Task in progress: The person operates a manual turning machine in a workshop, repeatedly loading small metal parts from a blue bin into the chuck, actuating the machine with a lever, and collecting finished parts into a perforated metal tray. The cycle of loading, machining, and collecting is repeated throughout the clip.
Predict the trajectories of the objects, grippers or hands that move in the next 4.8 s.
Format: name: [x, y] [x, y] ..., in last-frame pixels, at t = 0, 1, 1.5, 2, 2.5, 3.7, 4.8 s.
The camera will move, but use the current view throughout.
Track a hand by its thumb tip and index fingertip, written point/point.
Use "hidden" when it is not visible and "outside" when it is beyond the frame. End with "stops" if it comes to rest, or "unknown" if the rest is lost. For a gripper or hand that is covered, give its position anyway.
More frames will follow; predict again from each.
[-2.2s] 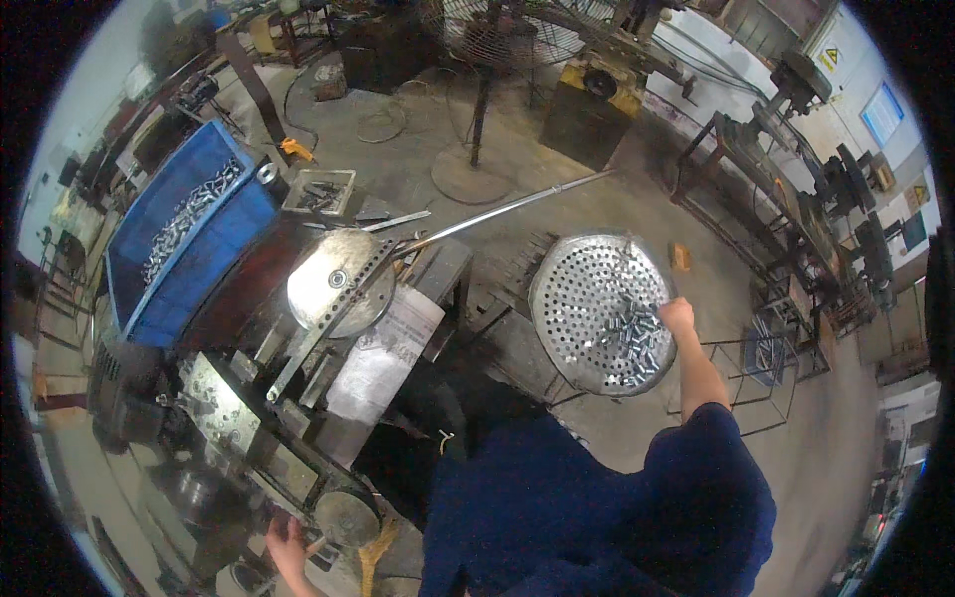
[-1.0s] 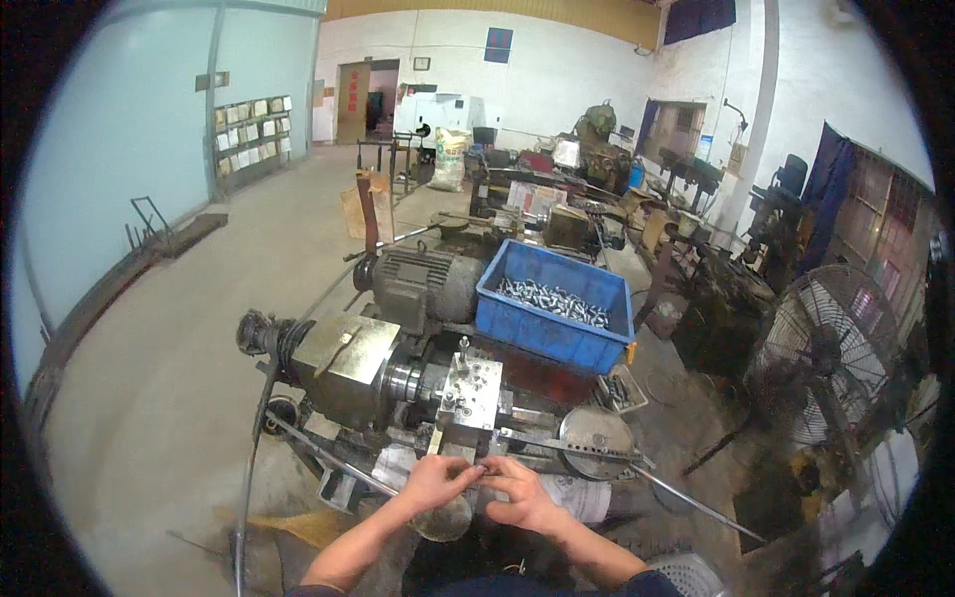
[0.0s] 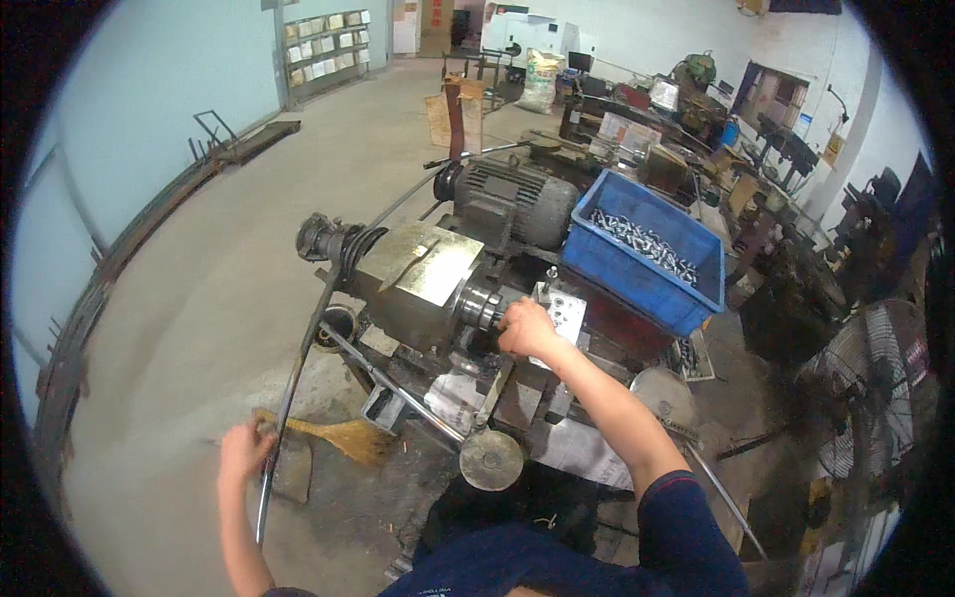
straight steel feed lever: [727, 500] [727, 500] [734, 500] [687, 504] [640, 517] [731, 489] [731, 489]
long bent steel clamping lever: [279, 430] [262, 365] [262, 365] [262, 365] [262, 365] [262, 365] [249, 388]
left hand: [277, 436]/[262, 424] [271, 368]/[262, 357] [360, 405]/[355, 396] [337, 355]/[335, 359] [359, 354]/[359, 359] [388, 410]/[372, 411] [254, 398]/[241, 400]
right hand: [510, 339]/[506, 329] [537, 350]/[533, 332] [697, 463]/[703, 448] [684, 539]/[694, 540] [613, 569]/[612, 561] [666, 511]/[672, 497] [501, 333]/[502, 328]

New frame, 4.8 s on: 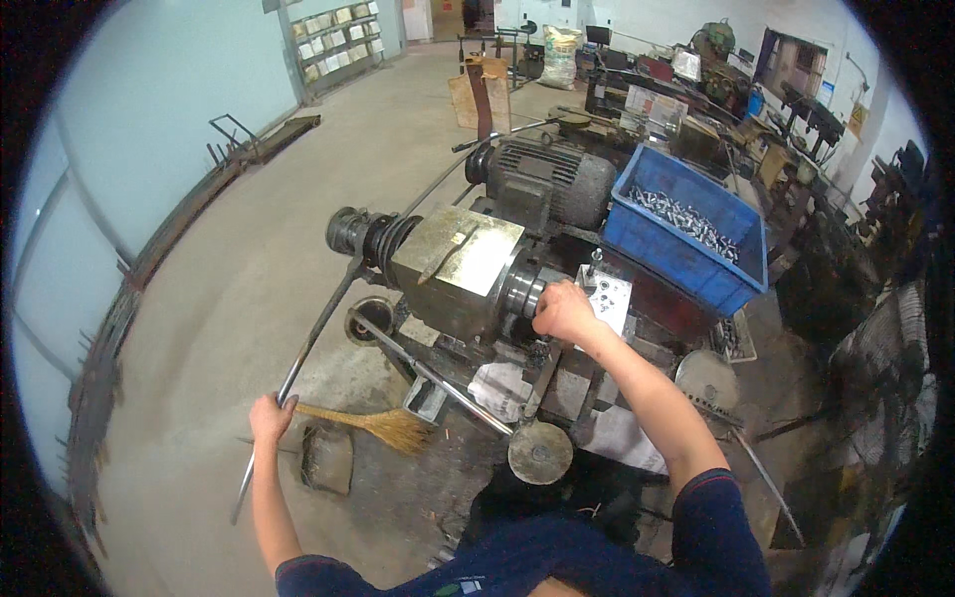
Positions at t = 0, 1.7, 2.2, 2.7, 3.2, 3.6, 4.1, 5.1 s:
long bent steel clamping lever: [286, 388] hidden hidden [335, 414] [335, 414] [335, 414] [335, 414] [315, 384]
small metal sleeve: hidden hidden hidden hidden [714, 506] [580, 414] [579, 403] [547, 306]
left hand: [293, 395]/[279, 398] [474, 387]/[471, 374] [477, 376]/[477, 363] [497, 385]/[491, 377] [529, 386]/[528, 381] [572, 398]/[589, 427] [575, 401]/[562, 410] [297, 419]/[288, 418]
right hand: [546, 319]/[546, 313] [747, 497]/[755, 484] outside outside [720, 514]/[714, 509] [602, 456]/[589, 427] [583, 444]/[573, 420] [550, 324]/[548, 315]

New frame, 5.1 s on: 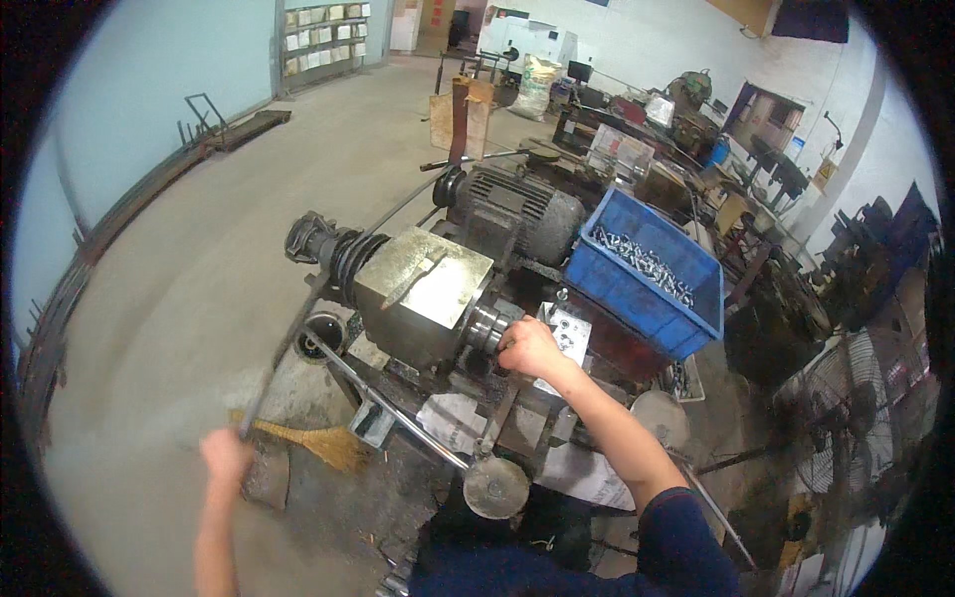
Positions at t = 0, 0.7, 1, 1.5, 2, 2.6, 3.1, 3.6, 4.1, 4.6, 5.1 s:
straight steel feed lever: [721, 515] [721, 515] [725, 515] [670, 536] [644, 534] [711, 508] [747, 523] stops
long bent steel clamping lever: [260, 400] [233, 385] [233, 385] [233, 385] [233, 385] [233, 385] [233, 385] [233, 385] [233, 385] [277, 400] [297, 368]
left hand: [239, 435]/[230, 434] [347, 424]/[336, 411] [335, 412]/[333, 401] [337, 363]/[336, 372] [347, 363]/[345, 368] [354, 365]/[354, 380] [367, 421]/[348, 420] [366, 429]/[350, 418] [329, 403]/[317, 389] [281, 432]/[257, 432] [342, 415]/[330, 395]
right hand: [508, 359]/[505, 350] [619, 427]/[619, 408] [693, 489]/[698, 476] [661, 575]/[670, 572] [606, 589]/[611, 583] [701, 532]/[723, 515] [638, 543]/[647, 530] [653, 493]/[657, 477] [552, 382]/[550, 361] [498, 358]/[501, 347] [654, 324]/[662, 291]

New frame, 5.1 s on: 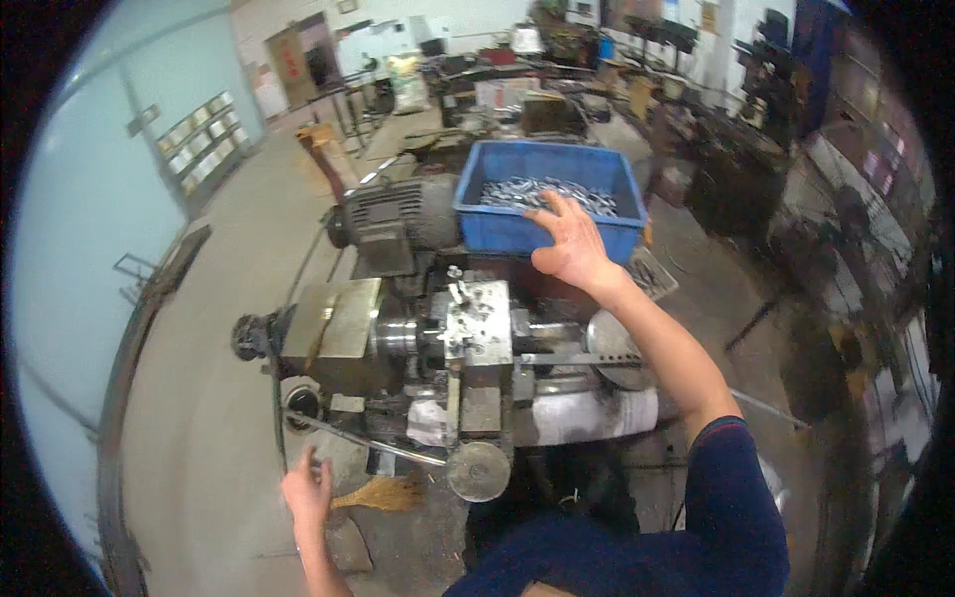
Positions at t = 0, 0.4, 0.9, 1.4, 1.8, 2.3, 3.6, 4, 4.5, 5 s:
small flat metal strip: hidden hidden hidden hidden hidden hidden hidden hidden [739, 445] [688, 320]
left hand: [332, 467]/[317, 456] [413, 434]/[409, 421] [403, 424]/[401, 421] [396, 422]/[394, 418] [402, 421]/[392, 416] [400, 419]/[394, 418] [398, 419]/[390, 414] [398, 418]/[389, 412] [399, 424]/[395, 418] [407, 433]/[401, 428]
right hand: [544, 255]/[535, 220] [743, 447]/[750, 433] [738, 567]/[740, 570] [728, 528]/[735, 527] [717, 583]/[718, 584] [719, 538]/[724, 534] [692, 569]/[690, 571] [702, 559]/[703, 560] [741, 469]/[730, 459] [699, 342]/[694, 339]

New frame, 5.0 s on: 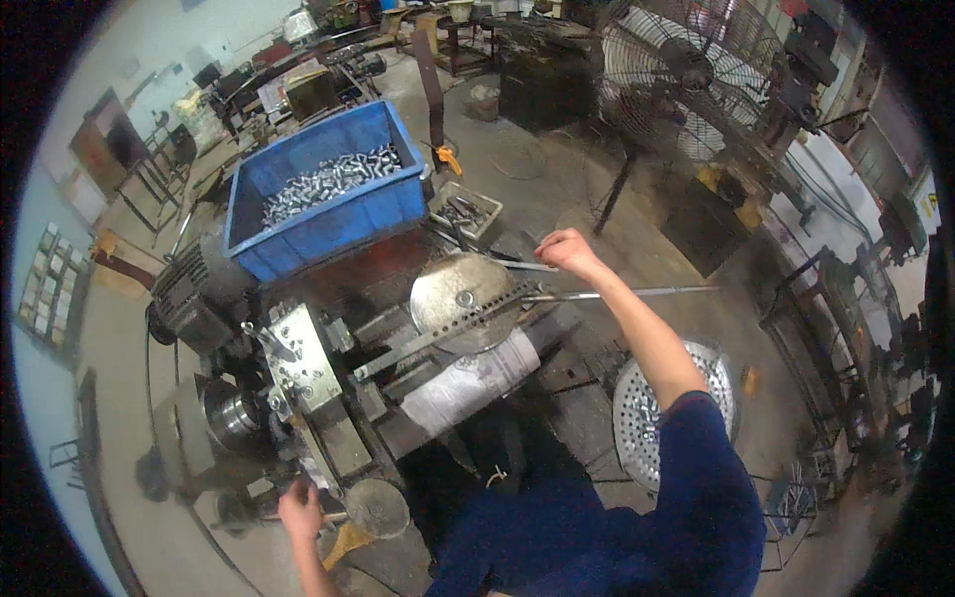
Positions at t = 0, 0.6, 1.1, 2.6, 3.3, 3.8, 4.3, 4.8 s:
long bent steel clamping lever: hidden hidden hidden outside outside outside [233, 596] outside
small metal sleeve: hidden hidden hidden [363, 461] [285, 428] [267, 398] [270, 393] [263, 401]
left hand: [313, 487]/[306, 485] [311, 491]/[305, 487] [299, 480]/[296, 477] [374, 454]/[375, 449] [263, 503]/[261, 494] outside outside [327, 523]/[315, 519]
right hand: [552, 259]/[545, 257] [521, 256]/[524, 258] [711, 376]/[711, 374] [410, 480]/[386, 472] [315, 429]/[304, 420] [286, 401]/[280, 396] [287, 398]/[285, 393] [442, 364]/[423, 349]

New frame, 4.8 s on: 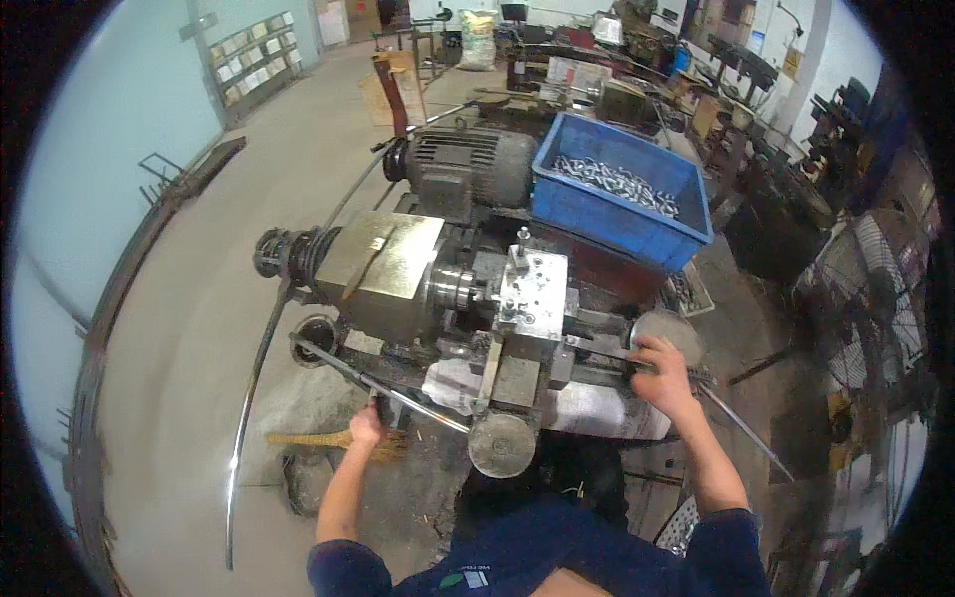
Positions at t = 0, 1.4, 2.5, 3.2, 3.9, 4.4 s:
straight steel feed lever: [748, 433] [671, 464] [770, 434] stops
long bent steel clamping lever: [245, 410] [245, 410] [245, 410] [255, 388] [281, 384] [283, 386]
left hand: [378, 420]/[369, 407] [336, 358]/[341, 366] [388, 415]/[374, 415] [259, 378]/[256, 374] [295, 404]/[292, 398] [272, 387]/[267, 380]
right hand: [638, 380]/[635, 359] [652, 527]/[653, 519] [681, 456]/[687, 439] [505, 310]/[498, 293] [603, 241]/[598, 202] [739, 519]/[746, 514]

